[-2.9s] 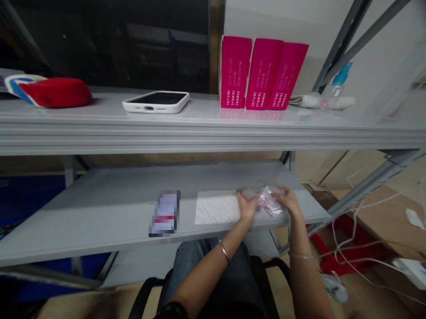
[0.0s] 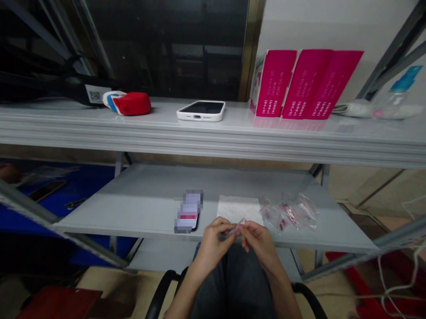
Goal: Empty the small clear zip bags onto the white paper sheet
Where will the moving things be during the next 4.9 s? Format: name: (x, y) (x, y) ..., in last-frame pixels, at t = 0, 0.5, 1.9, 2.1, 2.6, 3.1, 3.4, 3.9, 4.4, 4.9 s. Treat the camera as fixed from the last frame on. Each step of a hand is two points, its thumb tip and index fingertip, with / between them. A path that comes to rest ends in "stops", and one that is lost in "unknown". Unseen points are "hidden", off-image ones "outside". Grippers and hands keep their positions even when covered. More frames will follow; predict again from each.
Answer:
bunch of clear zip bags: (290, 212) (290, 212) (295, 211) (297, 211) stops
small clear zip bag: (238, 229) (234, 241) (226, 230) (226, 229) (229, 227) (233, 224) (233, 219) (233, 208) (230, 206) (226, 202)
left hand: (237, 231)/(241, 229) (240, 231)/(237, 245) (219, 226)/(218, 228) (219, 224)/(219, 229) (230, 228)/(231, 231) unknown
right hand: (239, 226)/(238, 232) (240, 227)/(239, 234) (274, 218)/(277, 210) (275, 218)/(276, 212) (233, 227)/(234, 229) (245, 224)/(244, 218) (248, 221)/(246, 211) (246, 209)/(244, 205) (230, 220)/(234, 196) (265, 203)/(261, 197)

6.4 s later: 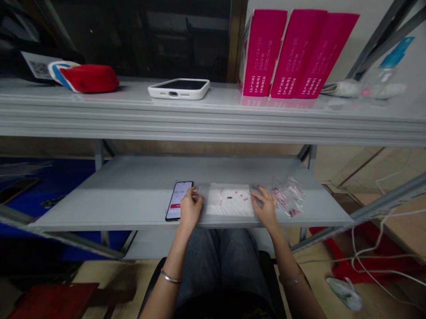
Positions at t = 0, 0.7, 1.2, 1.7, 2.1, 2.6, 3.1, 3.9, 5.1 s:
smartphone with lit screen: (178, 200) (178, 200) (178, 200) (179, 200) (163, 197) stops
small clear zip bag: (206, 195) (209, 192) (207, 198) (208, 186) (202, 185) (198, 187) stops
small clear zip bag: hidden hidden hidden hidden hidden hidden hidden (245, 204) (222, 219)
left hand: (200, 197)/(197, 188) (202, 190)/(200, 183) (207, 210)/(196, 199) (186, 212)/(159, 203) (173, 207)/(140, 201) (198, 201)/(196, 191) (237, 218)/(241, 213) (235, 208)/(233, 216) (228, 219)/(211, 226)
right hand: (254, 199)/(250, 193) (254, 203)/(250, 197) (214, 205)/(214, 197) (212, 190)/(214, 184) (206, 190)/(208, 179) (210, 191)/(209, 182) (294, 208)/(304, 209) (253, 202)/(253, 200) (221, 220)/(216, 224)

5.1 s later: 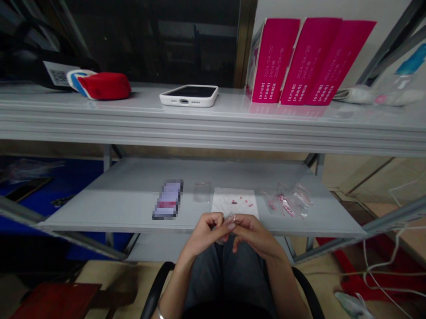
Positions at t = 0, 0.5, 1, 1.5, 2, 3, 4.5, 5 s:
small clear zip bag: (228, 226) (227, 230) (224, 227) (223, 211) (224, 215) (231, 214) (237, 210) (259, 200)
left hand: (234, 226)/(216, 232) (236, 232)/(230, 242) (226, 220)/(222, 236) (225, 218)/(223, 228) (220, 221)/(224, 220) (232, 218)/(234, 216) (232, 207)/(237, 202) (228, 197)/(227, 204)
right hand: (227, 227)/(222, 231) (224, 227)/(226, 235) (227, 221)/(227, 227) (225, 216)/(224, 222) (228, 216)/(227, 223) (238, 208)/(235, 208) (226, 216)/(247, 191) (252, 198)/(266, 190)

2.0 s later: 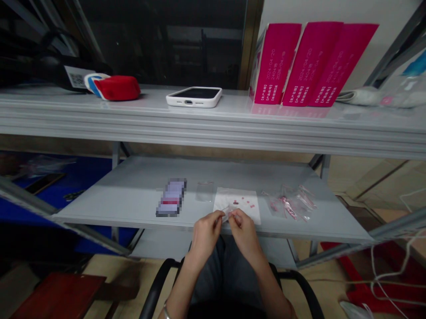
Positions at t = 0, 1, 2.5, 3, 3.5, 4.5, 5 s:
small clear zip bag: (226, 214) (232, 213) (239, 210) (260, 201) (266, 205) (263, 206) (254, 203)
left hand: (221, 219)/(225, 219) (232, 217)/(235, 215) (234, 207)/(239, 202) (230, 197)/(229, 204) (235, 196)/(235, 201) (230, 194)/(233, 194) (226, 190)/(227, 191)
right hand: (229, 215)/(228, 222) (239, 208)/(236, 208) (227, 215)/(249, 191) (254, 198)/(268, 191) (256, 202)/(281, 198) (251, 203)/(279, 200) (245, 204)/(263, 190)

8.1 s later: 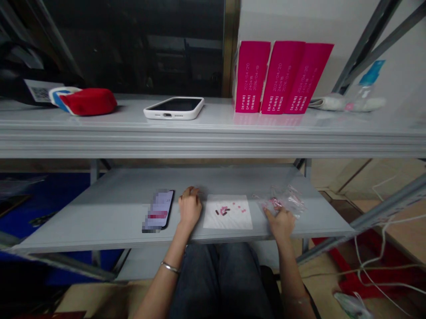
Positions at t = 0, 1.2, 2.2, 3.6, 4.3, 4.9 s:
small clear zip bag: (200, 194) (192, 200) stops
small clear zip bag: (273, 204) (267, 203) (226, 230) (225, 222) (234, 224) (248, 205)
left hand: (197, 198)/(202, 190) (250, 216)/(246, 200) (223, 218)/(218, 226) (219, 219)/(220, 226) (226, 229)/(237, 218) (234, 220)/(233, 206)
right hand: (268, 208)/(277, 209) (261, 206)/(264, 195) (229, 229)/(228, 237) (229, 225)/(229, 232) (239, 219)/(227, 225) (243, 204)/(251, 198)

